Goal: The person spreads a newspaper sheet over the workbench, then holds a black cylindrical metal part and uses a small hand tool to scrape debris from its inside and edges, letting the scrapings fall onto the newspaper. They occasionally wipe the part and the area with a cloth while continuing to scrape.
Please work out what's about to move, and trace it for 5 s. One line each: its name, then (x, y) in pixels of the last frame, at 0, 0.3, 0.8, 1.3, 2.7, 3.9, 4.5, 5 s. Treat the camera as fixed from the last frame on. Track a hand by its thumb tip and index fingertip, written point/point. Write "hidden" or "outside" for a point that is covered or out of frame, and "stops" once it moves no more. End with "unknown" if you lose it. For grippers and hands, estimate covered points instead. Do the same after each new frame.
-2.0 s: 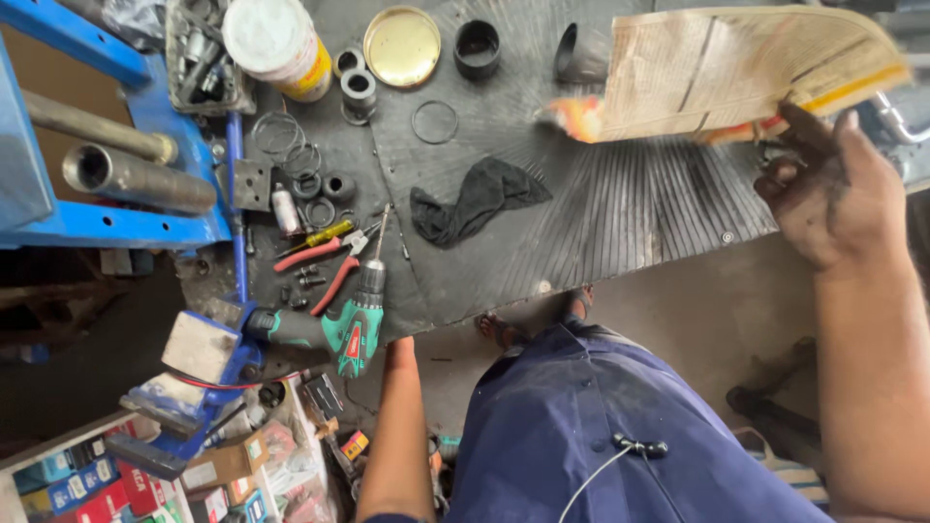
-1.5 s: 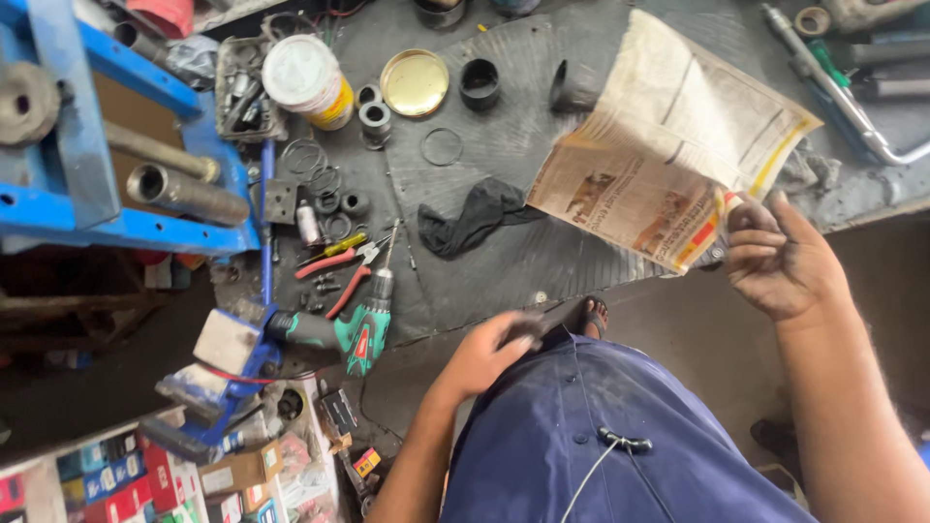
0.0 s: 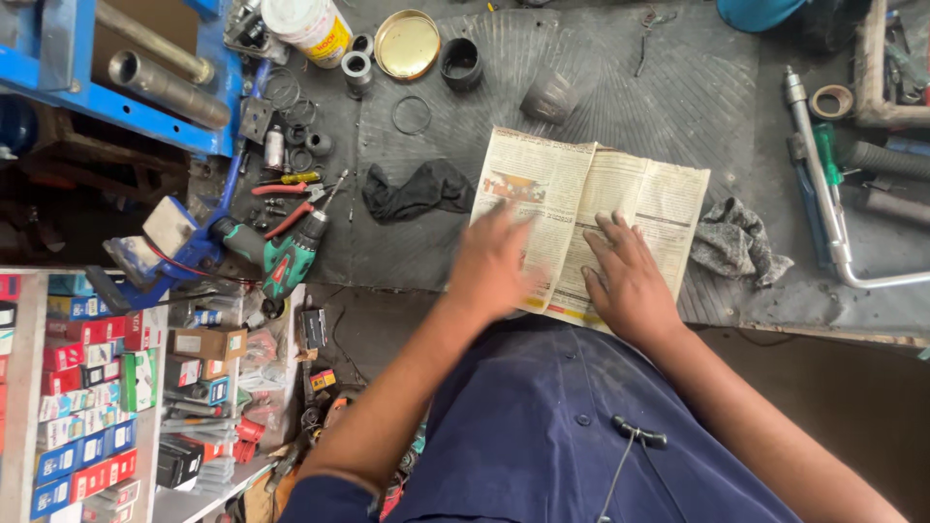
newspaper sheet: (584, 225) (589, 231) (547, 227) (533, 215) (532, 199) stops
black cloth: (417, 190) (417, 190) (417, 190) (314, 162) (451, 166) (433, 179) stops
black tapered cylindrical metal part: (551, 97) (551, 97) (551, 97) (551, 97) (551, 97) (551, 97) (563, 133) (602, 189)
yellow screwdriver handle: (299, 177) (299, 177) (299, 177) (299, 177) (299, 177) (314, 179) (285, 157) (440, 212)
left hand: (545, 264)/(530, 215) (480, 249)/(479, 242) (390, 265)/(390, 204) (338, 164)/(330, 159) (493, 225)/(478, 181) (306, 185)/(305, 175) (289, 172)/(278, 154) (423, 210)/(452, 207)
right hand: (587, 274)/(590, 233) (584, 270)/(593, 223) (480, 243)/(490, 208) (456, 259)/(465, 204) (757, 235)/(772, 224) (573, 149)/(610, 85) (569, 177)/(590, 123) (640, 164)/(600, 166)

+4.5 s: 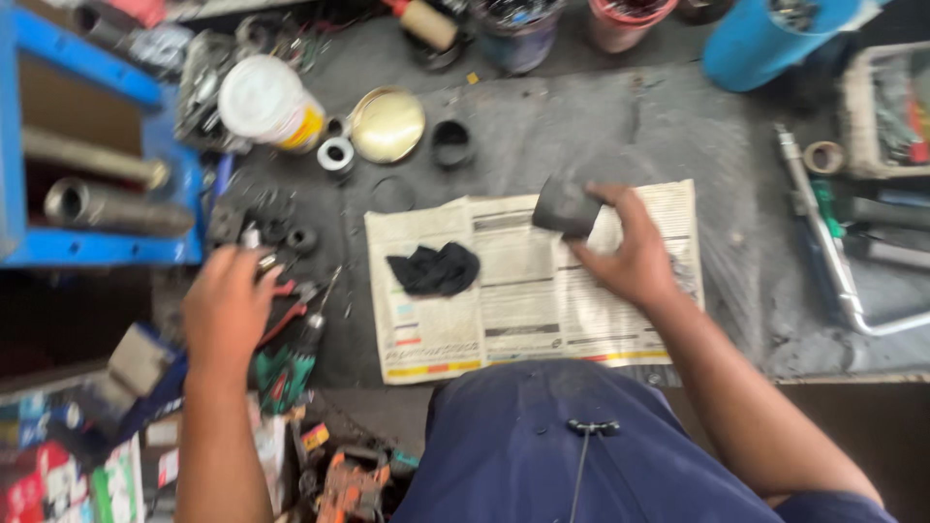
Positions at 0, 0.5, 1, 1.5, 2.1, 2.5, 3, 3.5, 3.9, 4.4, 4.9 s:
black tapered cylindrical metal part: (567, 208) (613, 260) (560, 279) (584, 273) (589, 282) stops
yellow screwdriver handle: (267, 263) (450, 305) (357, 220) (409, 253) (512, 342) (522, 372) (607, 380) (751, 326) (889, 136) (851, 95) (851, 95)
thin metal screwdriver blade: hidden hidden (383, 210) (427, 249) (538, 340) (589, 333) (651, 324) (726, 314) (666, 284) (636, 283) (646, 313)
left hand: (273, 277)/(259, 260) (431, 304)/(459, 293) (366, 224)/(354, 209) (422, 261)/(411, 249) (522, 355)/(524, 328) (509, 380)/(529, 351) (597, 383)/(605, 366) (759, 316)/(749, 277) (683, 303)/(669, 277) (652, 296)/(648, 279) (676, 312)/(671, 282)
right hand: (576, 248)/(593, 195) (651, 235)/(604, 231) (556, 294)/(574, 250) (572, 299)/(585, 260) (562, 349)/(560, 337) (546, 384)/(547, 365) (632, 387)/(620, 368) (758, 336)/(748, 329) (899, 179)/(902, 182) (849, 163)/(878, 157) (739, 314)/(745, 297)

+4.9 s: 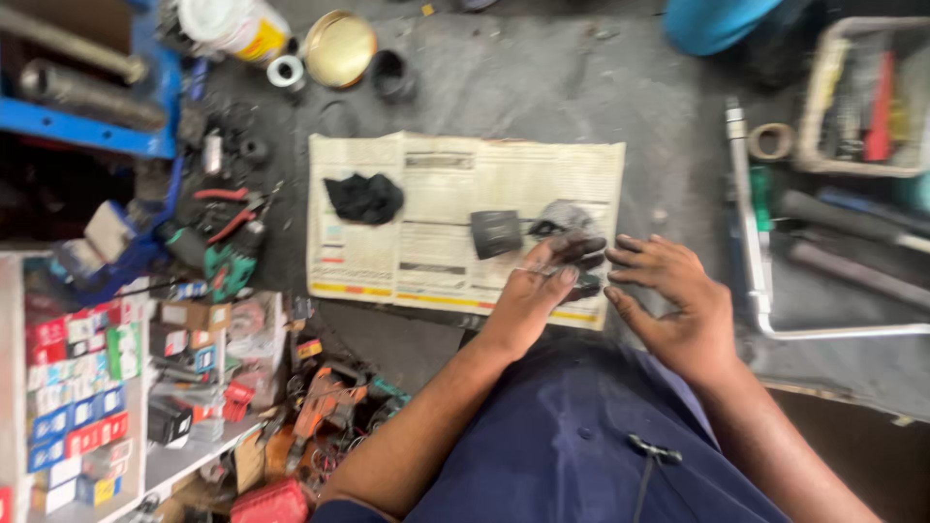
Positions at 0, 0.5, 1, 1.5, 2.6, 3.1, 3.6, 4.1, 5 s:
black tapered cylindrical metal part: (496, 232) (496, 232) (486, 272) (495, 239) (510, 260) (508, 266) (511, 250) (523, 241) (525, 239)
thin metal screwdriver blade: (545, 273) (445, 306) (402, 255) (432, 247) (461, 274) (451, 269) (435, 268) (432, 242) (429, 243)
left hand: (570, 276)/(579, 247) (452, 319)/(468, 289) (390, 271)/(411, 254) (427, 264)/(433, 243) (459, 283)/(459, 268) (449, 284)/(451, 261) (444, 285)/(441, 267) (431, 253)/(440, 231) (418, 269)/(450, 234)
right hand: (619, 287)/(625, 270) (496, 279)/(493, 204) (478, 311)/(514, 243) (518, 253)/(510, 210) (523, 223)/(516, 229) (506, 227)/(499, 235) (518, 211)/(503, 222) (546, 204)/(531, 209) (550, 203)/(533, 207)

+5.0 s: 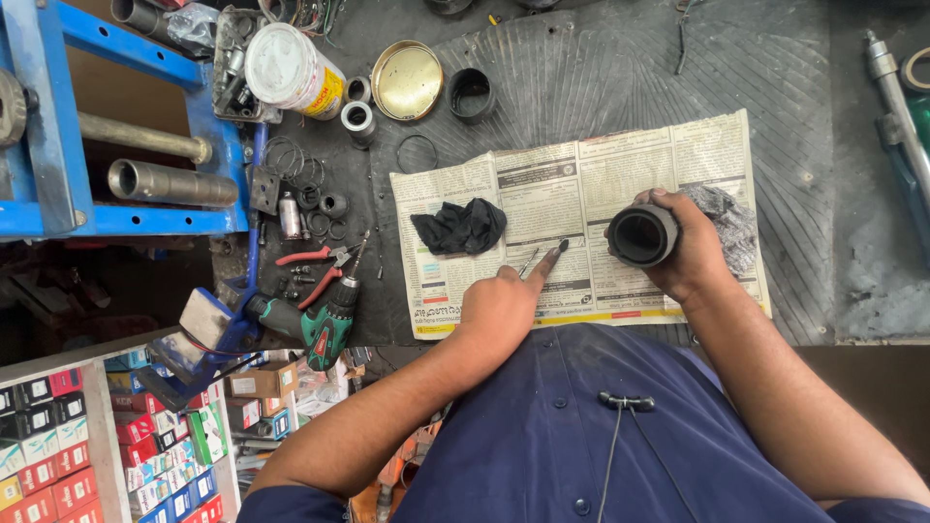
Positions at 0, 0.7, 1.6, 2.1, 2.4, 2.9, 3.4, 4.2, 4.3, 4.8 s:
black tapered cylindrical metal part: (642, 235) (623, 249) (604, 250) (603, 218) (598, 217) (593, 220) (594, 225) (593, 228) (593, 229) (593, 235)
thin metal screwdriver blade: (529, 261) (563, 276) (564, 248) (565, 232) hidden hidden hidden (564, 247) (564, 247) (566, 255)
left hand: (522, 292)/(551, 247) (559, 290)/(553, 272) (554, 276)/(549, 262) (560, 245)/(553, 235) (550, 235)/(549, 229) (556, 233)/(541, 232) (558, 239)/(536, 242) (570, 250)/(555, 259) (573, 249)/(559, 260) (575, 258)/(557, 270)
right hand: (662, 191)/(640, 200) (621, 289)/(622, 223) (581, 274)/(603, 218) (583, 236)/(602, 186) (584, 236)/(591, 194) (581, 237)/(588, 195) (579, 238)/(586, 200) (577, 243)/(587, 198) (577, 242)/(588, 197) (582, 256)/(586, 204)

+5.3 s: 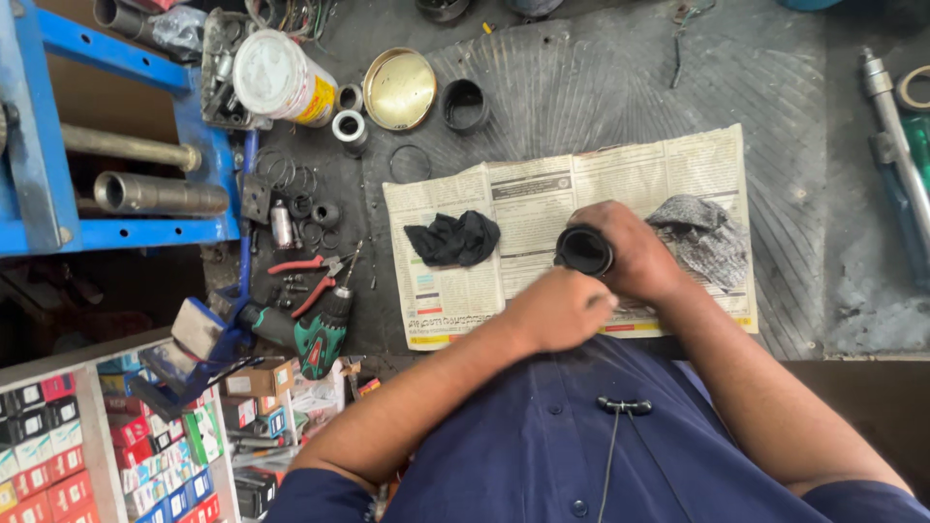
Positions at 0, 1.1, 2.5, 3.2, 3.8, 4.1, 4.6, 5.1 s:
black tapered cylindrical metal part: (584, 251) (603, 225) (587, 243) (591, 242) (593, 237) (591, 240) (587, 248) (589, 232)
thin metal screwdriver blade: hidden (551, 252) (569, 263) (575, 263) (556, 267) (554, 264) (563, 258) (565, 244)
left hand: (611, 299)/(597, 311) (542, 254)/(512, 257) (571, 268)/(549, 276) (576, 271)/(559, 277) (551, 285)/(543, 262) (551, 279)/(546, 262) (566, 264)/(545, 267) (566, 257)/(548, 244)
right hand: (579, 262)/(580, 217) (573, 243)/(604, 192) (572, 255)/(581, 211) (579, 256)/(589, 213) (575, 248)/(600, 202) (581, 244)/(596, 211) (574, 254)/(589, 215) (568, 234)/(599, 199)

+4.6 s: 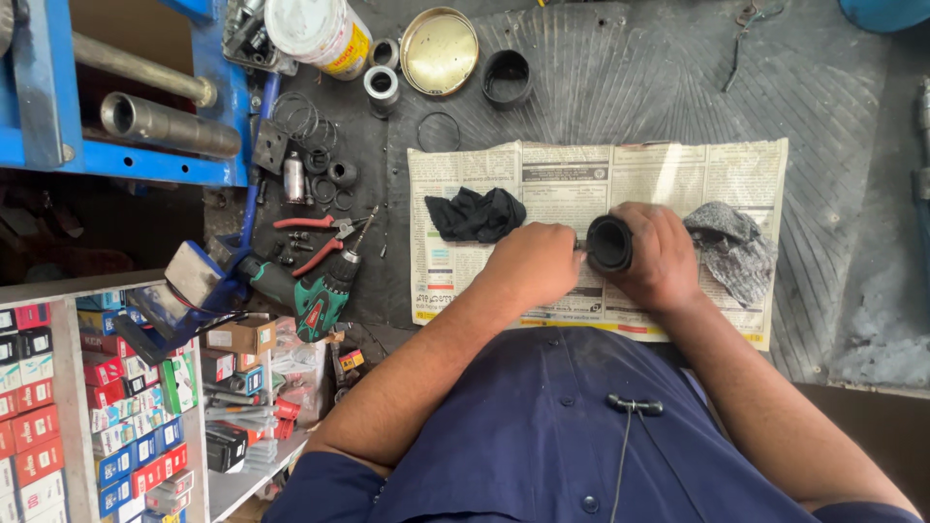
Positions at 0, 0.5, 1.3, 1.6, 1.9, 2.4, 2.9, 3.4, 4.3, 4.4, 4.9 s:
black tapered cylindrical metal part: (610, 244) (614, 228) (614, 288) (598, 293) (579, 318) (627, 292) (641, 294) (623, 284) (620, 276) (621, 273) (626, 271)
thin metal screwdriver blade: (581, 251) (587, 237) (571, 281) (552, 281) (539, 296) (544, 240) (531, 235) (570, 294) (591, 278) (593, 276) (595, 270)
left hand: (584, 258)/(562, 259) (586, 251)/(570, 235) (573, 293)/(558, 278) (555, 293)/(541, 270) (540, 310)/(528, 289) (533, 264)/(536, 233) (514, 271)/(549, 232) (553, 315)/(565, 289) (583, 283)/(576, 271) (587, 281)/(578, 268) (593, 273)/(585, 258)
right hand: (594, 249)/(620, 210) (591, 228)/(632, 195) (582, 299)/(634, 252) (563, 309)/(611, 260) (548, 343)/(576, 286) (588, 303)/(644, 266) (606, 319)/(646, 267) (601, 297)/(640, 253) (596, 300)/(626, 243) (597, 298)/(627, 241) (598, 291)/(632, 238)

